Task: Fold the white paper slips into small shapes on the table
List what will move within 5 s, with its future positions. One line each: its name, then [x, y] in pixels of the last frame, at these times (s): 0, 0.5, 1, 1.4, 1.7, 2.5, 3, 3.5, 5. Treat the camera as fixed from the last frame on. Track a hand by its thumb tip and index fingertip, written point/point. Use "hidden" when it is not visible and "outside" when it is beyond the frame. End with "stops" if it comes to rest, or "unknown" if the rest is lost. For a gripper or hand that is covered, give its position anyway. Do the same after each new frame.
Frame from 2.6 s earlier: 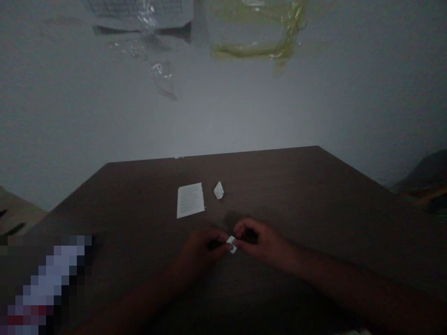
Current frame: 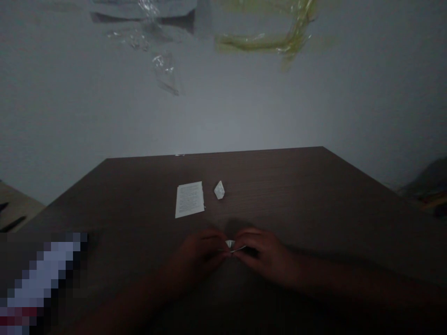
folded white paper boat: [230, 246] [231, 245] [233, 248] [239, 251] [241, 250] [240, 252] [239, 249] [240, 253] [235, 250]
left hand: [226, 253]/[229, 261] [225, 249]/[223, 250] [226, 257]/[236, 257] [238, 291]/[240, 280] [241, 298]/[247, 273] [232, 295]/[246, 269] [230, 297]/[246, 267] [228, 299]/[246, 270] [227, 261]/[230, 269]
right hand: [231, 256]/[229, 258] [234, 249]/[239, 248] [236, 246]/[239, 241] [237, 240]/[240, 244] [236, 240]/[240, 245] [241, 249]/[238, 247] [244, 262]/[237, 247] [240, 244]/[237, 245] [241, 250]/[242, 244]

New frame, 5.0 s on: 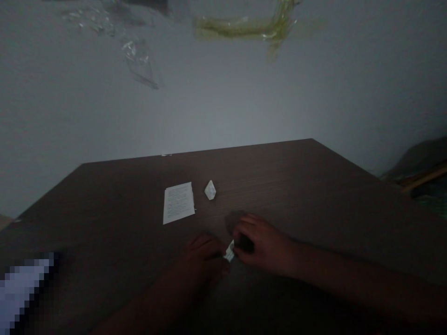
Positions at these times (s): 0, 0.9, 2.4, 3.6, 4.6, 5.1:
folded white paper boat: [230, 252] [225, 247] [229, 240] [236, 241] [238, 219] [233, 213]
folded white paper boat: [210, 190] [210, 190] [210, 190] [210, 190] [215, 210] [224, 226]
left hand: [222, 264]/[226, 272] [207, 230]/[210, 225] [228, 249]/[232, 239] [222, 243]/[225, 237] [208, 218]/[216, 210] [211, 236]/[214, 209]
right hand: [236, 251]/[237, 244] [228, 262]/[223, 247] [223, 253]/[224, 242] [227, 240]/[235, 240] [234, 220]/[239, 215] [234, 218]/[232, 212]

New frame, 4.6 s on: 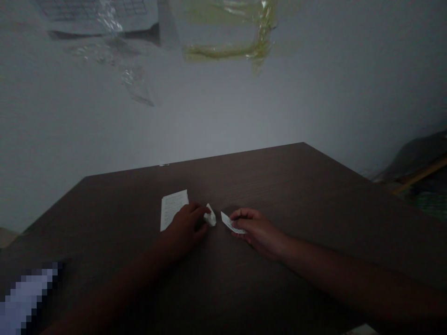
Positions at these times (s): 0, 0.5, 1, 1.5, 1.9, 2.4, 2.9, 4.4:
folded white paper boat: [231, 223] [227, 219] [219, 221] [218, 226] [219, 230] [220, 238] [221, 241] [224, 240]
folded white paper boat: [210, 216] [219, 231] [218, 233] [219, 235] [220, 237] [221, 244] stops
left hand: [204, 224]/[212, 217] [207, 242]/[209, 215] [212, 241]/[217, 219] [210, 240]/[213, 214] [212, 242]/[213, 215] [214, 248]/[217, 220] [215, 248]/[220, 222] [215, 247]/[223, 238]
right hand: [226, 224]/[232, 220] [228, 223]/[226, 218] [227, 226]/[215, 225] [228, 232]/[213, 234] [228, 233]/[216, 237] [227, 241]/[216, 245] [230, 246]/[214, 247] [228, 241]/[223, 247]

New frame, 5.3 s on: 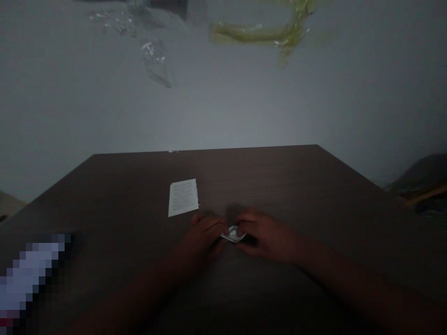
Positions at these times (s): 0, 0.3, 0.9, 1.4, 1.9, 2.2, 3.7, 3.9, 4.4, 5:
folded white paper boat: [233, 233] [234, 234] [236, 239] [234, 238] [233, 233] [231, 225] [231, 208] [231, 211] [231, 214] [233, 215]
folded white paper boat: [233, 238] [234, 239] [236, 245] [234, 242] [230, 237] [229, 231] [231, 227] [230, 226] [227, 226] [225, 230]
left hand: [216, 238]/[228, 237] [218, 240]/[229, 239] [222, 244]/[233, 246] [223, 243]/[235, 241] [220, 237]/[231, 236] [216, 231]/[224, 231] [219, 232]/[224, 232] [217, 231]/[224, 231] [214, 230]/[221, 237] [215, 236]/[220, 232]
right hand: [237, 245]/[236, 241] [238, 245]/[236, 243] [240, 239]/[237, 243] [238, 236]/[238, 242] [234, 237]/[232, 238] [239, 232]/[233, 231] [237, 213]/[239, 216] [236, 215]/[240, 219] stops

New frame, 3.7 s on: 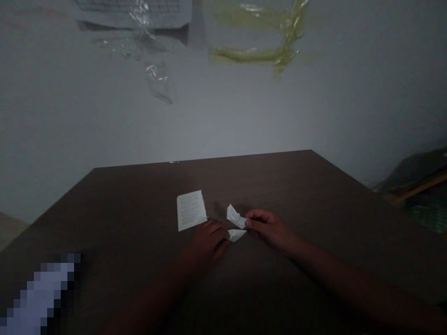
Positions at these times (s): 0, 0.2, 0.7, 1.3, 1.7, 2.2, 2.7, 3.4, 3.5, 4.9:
folded white paper boat: [236, 218] [236, 220] [236, 223] [237, 224] [235, 228] [238, 218] [233, 228] [235, 230] [235, 230] [239, 234]
folded white paper boat: [235, 235] [235, 235] [233, 235] [231, 239] [229, 241] [227, 235] [230, 239] [231, 242] stops
left hand: [224, 242]/[230, 241] [223, 240]/[230, 240] [221, 240]/[227, 246] [222, 246]/[226, 241] [220, 246]/[226, 241] [221, 241]/[220, 242] [220, 244]/[225, 238] [220, 245]/[224, 230] [220, 246]/[224, 230] [218, 250]/[225, 254]
right hand: [242, 222]/[243, 225] [241, 225]/[244, 228] [241, 228]/[243, 231] [241, 226]/[244, 230] [240, 231]/[244, 233] [244, 223]/[244, 224] [241, 234]/[240, 236] [241, 232]/[242, 236] [241, 232]/[242, 235] [243, 249]/[240, 254]

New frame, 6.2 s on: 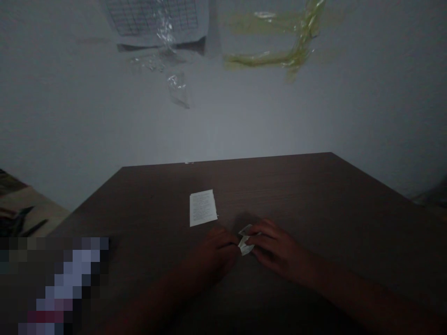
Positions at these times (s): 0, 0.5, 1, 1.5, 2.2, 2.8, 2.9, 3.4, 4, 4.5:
folded white paper boat: [245, 247] [245, 246] [246, 249] [242, 249] [239, 253] [242, 245] [242, 245] [241, 241] [239, 246] [246, 256]
left hand: [228, 253]/[238, 263] [235, 252]/[240, 259] [237, 254]/[241, 258] [234, 247]/[236, 254] [238, 260]/[244, 258] [234, 254]/[245, 256] [234, 255]/[244, 259] [229, 249]/[237, 248] [228, 253]/[237, 251] [232, 258]/[243, 255]
right hand: [253, 248]/[243, 247] [251, 252]/[241, 254] [251, 258]/[242, 259] [250, 256]/[241, 255] [250, 255]/[244, 256] [250, 252]/[241, 249] [250, 252]/[241, 249] [254, 240]/[247, 234] [252, 229]/[252, 231] [247, 241]/[247, 246]

